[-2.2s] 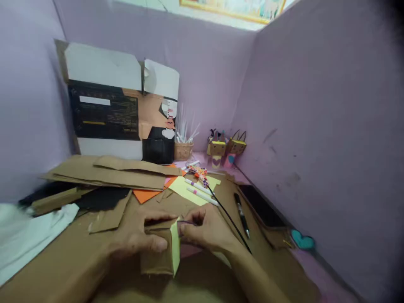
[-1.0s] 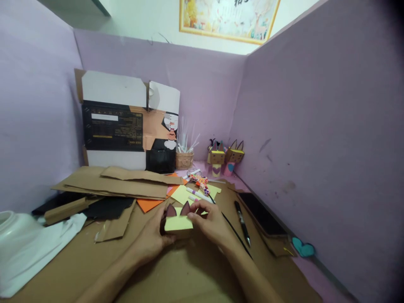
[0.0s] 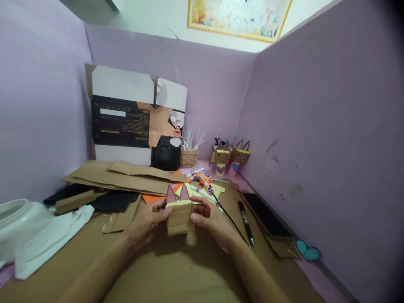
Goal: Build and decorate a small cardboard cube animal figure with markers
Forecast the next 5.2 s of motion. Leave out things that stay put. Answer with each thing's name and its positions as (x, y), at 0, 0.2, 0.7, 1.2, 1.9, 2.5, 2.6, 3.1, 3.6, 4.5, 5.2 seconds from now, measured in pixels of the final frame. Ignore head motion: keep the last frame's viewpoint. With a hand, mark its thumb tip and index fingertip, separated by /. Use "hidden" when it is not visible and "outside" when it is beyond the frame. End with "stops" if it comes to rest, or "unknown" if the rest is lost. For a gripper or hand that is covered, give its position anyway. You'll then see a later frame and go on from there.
small cardboard box animal head with pink ears: (179, 216) (180, 215) (175, 205) (185, 217) (179, 223) (179, 224) (180, 223) (182, 229) (183, 228) (179, 219) (180, 216)
left hand: (175, 208)/(181, 201) (174, 209)/(179, 198) (172, 212)/(172, 197) (181, 230)/(185, 200) (174, 225)/(177, 202) (174, 231)/(178, 217) (175, 232)/(179, 217) (171, 228)/(174, 206) (177, 242)/(182, 214) (178, 217)/(184, 201) (180, 224)/(183, 203)
right hand: (190, 216)/(190, 199) (190, 215)/(193, 202) (198, 201)/(198, 199) (186, 215)/(184, 200) (182, 231)/(181, 206) (180, 229)/(181, 212) (181, 230)/(182, 211) (193, 217)/(195, 200) (182, 240)/(182, 212) (182, 226)/(184, 200) (188, 214)/(194, 207)

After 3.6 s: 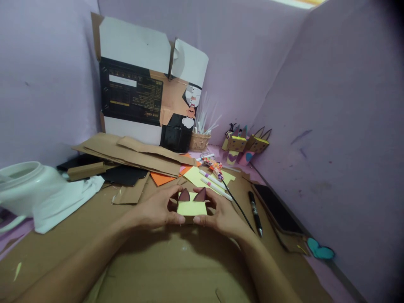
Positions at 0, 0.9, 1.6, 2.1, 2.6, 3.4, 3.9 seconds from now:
small cardboard box animal head with pink ears: (192, 210) (190, 201) (190, 199) (190, 195) (153, 158) (177, 190) (177, 189)
left hand: (186, 223)/(192, 196) (189, 199)/(194, 184) (190, 206)/(193, 186) (187, 194)/(187, 189) (151, 160)/(150, 156) (177, 190)/(174, 183) (175, 189)/(175, 185)
right hand: (191, 222)/(192, 194) (193, 208)/(194, 183) (198, 197)/(204, 191) (200, 194)/(199, 190) (247, 174)/(248, 175) (217, 173)/(217, 172) unknown

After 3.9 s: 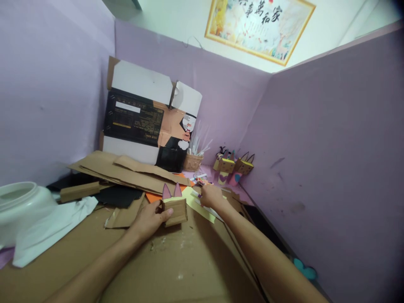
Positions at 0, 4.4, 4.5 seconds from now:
white marker with blue band: hidden (199, 181) (190, 192)
small white marker cap: hidden (211, 191) (197, 209)
left hand: (173, 211)/(172, 206) (170, 210)/(168, 212) (168, 202)/(167, 203)

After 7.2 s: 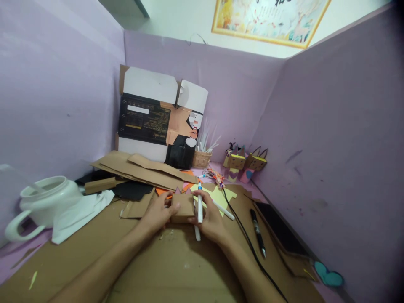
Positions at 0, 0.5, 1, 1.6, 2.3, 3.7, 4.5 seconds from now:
small cardboard box animal head with pink ears: (182, 208) (183, 199) (189, 211) (188, 210) (190, 213) (191, 216) (193, 216)
white marker with blue band: (200, 205) (212, 200) (208, 205) (207, 206) (228, 211) (220, 223) (219, 222)
left hand: (181, 203)/(175, 194) (181, 208)/(175, 187) (186, 209)/(187, 202) (186, 210)/(186, 206) (188, 215)/(187, 213) (194, 219)/(191, 213) (191, 224)/(191, 216)
right hand: (191, 219)/(194, 194) (195, 216)/(210, 190) (196, 209)/(204, 195) (196, 211)/(203, 197) (231, 199)/(213, 195) (200, 212)/(201, 219) (200, 211)/(201, 219)

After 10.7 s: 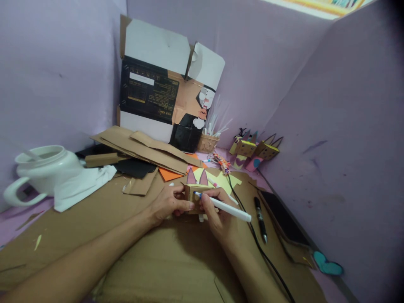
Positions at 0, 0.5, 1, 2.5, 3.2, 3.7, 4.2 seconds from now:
left hand: (194, 206)/(196, 197) (195, 206)/(195, 198) (195, 206)/(194, 198) (195, 198)/(191, 193) stops
right hand: (204, 195)/(203, 200) (205, 195)/(204, 200) (203, 195)/(201, 199) (214, 189)/(214, 199) stops

